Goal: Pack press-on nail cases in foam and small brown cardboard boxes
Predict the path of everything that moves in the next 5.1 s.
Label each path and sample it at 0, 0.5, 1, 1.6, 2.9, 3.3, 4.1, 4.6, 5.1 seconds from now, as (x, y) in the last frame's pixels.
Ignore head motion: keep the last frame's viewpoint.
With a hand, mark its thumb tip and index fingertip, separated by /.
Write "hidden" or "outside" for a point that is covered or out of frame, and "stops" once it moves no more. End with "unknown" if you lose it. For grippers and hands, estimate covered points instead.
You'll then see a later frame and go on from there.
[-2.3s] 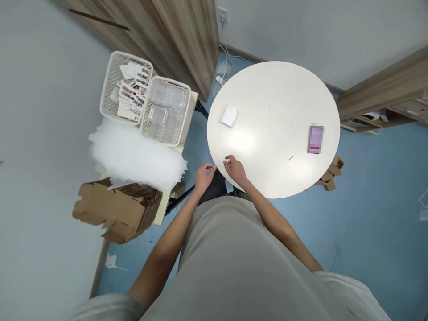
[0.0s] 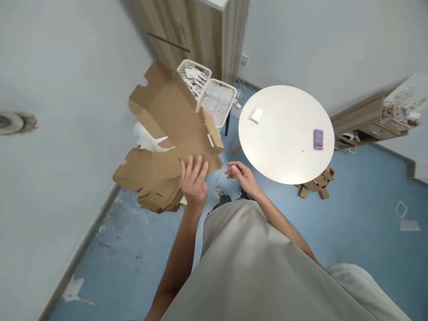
small brown cardboard box: (179, 120) (278, 133) (282, 138) (279, 134) (277, 144) stops
left hand: (202, 173)/(208, 160) (263, 158)/(277, 154) (272, 156)/(281, 156) (268, 144)/(265, 136) (266, 143)/(265, 144) (259, 144)/(255, 141) (263, 150)/(263, 149) stops
right hand: (232, 166)/(226, 166) (295, 150)/(289, 148) (291, 153)/(290, 156) (284, 143)/(284, 138) (273, 166)/(280, 149) (276, 159)/(279, 147) (275, 161)/(278, 146) (288, 158)/(290, 156) (286, 157)/(287, 157)

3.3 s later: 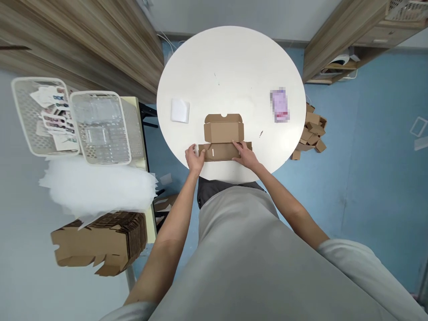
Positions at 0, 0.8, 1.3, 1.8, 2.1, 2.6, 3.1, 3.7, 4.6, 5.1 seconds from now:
white foam-wrapped nail case: (180, 111) (180, 111) (180, 111) (180, 111) (180, 111) (180, 111) (177, 111) (180, 113) (221, 157) (227, 155)
left hand: (203, 149)/(199, 145) (212, 155)/(211, 155) (212, 155)/(212, 152) (214, 154)/(214, 151) (214, 155)/(213, 151) (213, 158)/(213, 157) (183, 121)/(172, 117) (187, 119)/(178, 111) (217, 157)/(214, 150) (222, 152)/(222, 151)
right hand: (233, 158)/(231, 140) (233, 160)/(230, 140) (247, 152)/(250, 146) (242, 153)/(246, 152) (237, 153)/(240, 153) (239, 154)/(239, 155) (242, 157)/(246, 158) (243, 168)/(242, 169) (225, 155)/(226, 150) (230, 152)/(232, 149)

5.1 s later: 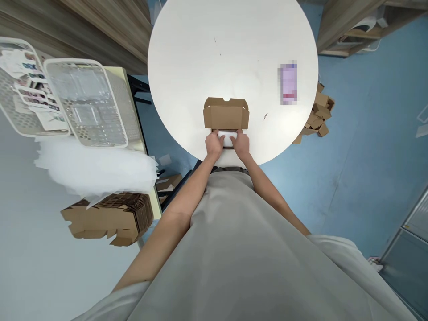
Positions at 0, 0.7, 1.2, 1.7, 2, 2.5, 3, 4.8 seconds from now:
small brown cardboard box: (226, 122) (226, 123) (228, 141) (228, 150) (228, 155) stops
left hand: (222, 136)/(222, 134) (210, 120)/(207, 114) (213, 141)/(211, 129) (215, 161)/(211, 143) (218, 164)/(213, 149) (216, 170)/(218, 164) (215, 164)/(218, 162) (215, 164)/(216, 158)
right hand: (230, 136)/(233, 133) (239, 120)/(242, 118) (241, 142)/(239, 132) (241, 163)/(243, 144) (242, 162)/(244, 148) (242, 171)/(241, 165) (240, 168)/(239, 167) (237, 168)/(238, 169)

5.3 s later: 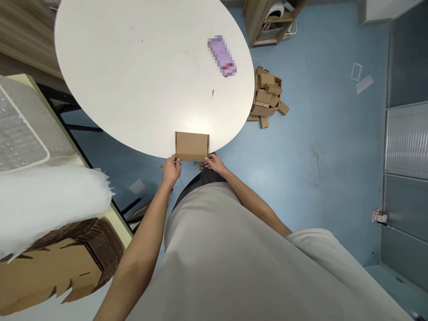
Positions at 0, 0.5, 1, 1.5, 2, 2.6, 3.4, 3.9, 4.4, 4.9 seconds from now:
small brown cardboard box: (192, 146) (193, 147) (200, 147) (200, 138) (200, 132) (224, 139) (243, 131) (257, 128) (274, 125) (267, 123)
right hand: (204, 157)/(204, 158) (205, 158)/(210, 137) (209, 154)/(206, 131) (204, 135)/(207, 132) (203, 122)/(206, 123) (233, 145)/(235, 142) (284, 116)/(283, 119) (306, 109)/(302, 114) (321, 111)/(317, 113) (296, 112)/(294, 115)

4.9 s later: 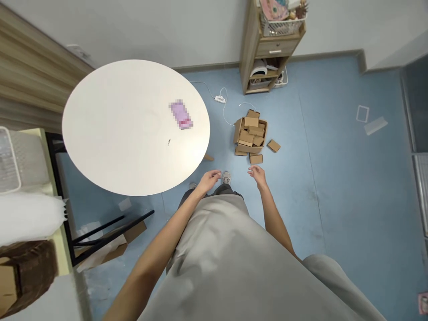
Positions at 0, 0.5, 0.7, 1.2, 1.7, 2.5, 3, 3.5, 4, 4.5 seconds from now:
left hand: (221, 175)/(222, 174) (152, 187)/(159, 183) (114, 202)/(124, 196) (76, 213)/(90, 206) (34, 209)/(44, 203) outside outside (5, 202)/(25, 173) (1, 209)/(41, 185) outside/(30, 186)
right hand: (250, 165)/(250, 167) (175, 168)/(179, 167) (137, 184)/(145, 181) (89, 192)/(102, 189) (80, 183)/(94, 183) (7, 186)/(40, 183) outside/(7, 179) (1, 206)/(26, 192) outside/(27, 198) outside/(18, 199)

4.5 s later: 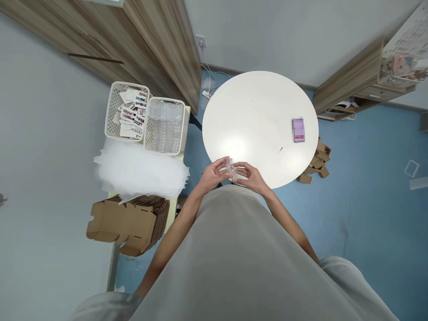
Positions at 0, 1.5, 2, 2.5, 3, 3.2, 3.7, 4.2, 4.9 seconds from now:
clear plastic hinged case: (231, 169) (228, 159) (234, 157) (226, 156) (227, 144) stops
left hand: (233, 175)/(231, 157) (221, 157)/(223, 156) (236, 163)/(233, 155) (221, 154)/(220, 154) (191, 148)/(193, 148) (176, 145)/(177, 145) (135, 128)/(129, 124) (145, 123)/(135, 118) (124, 122)/(120, 118)
right hand: (231, 181)/(233, 166) (234, 152)/(233, 156) (233, 156)/(231, 161) (230, 154)/(230, 158) (230, 141)/(230, 146) (230, 140)/(232, 143) (170, 121)/(175, 123) (146, 124)/(154, 127) (160, 130)/(165, 133)

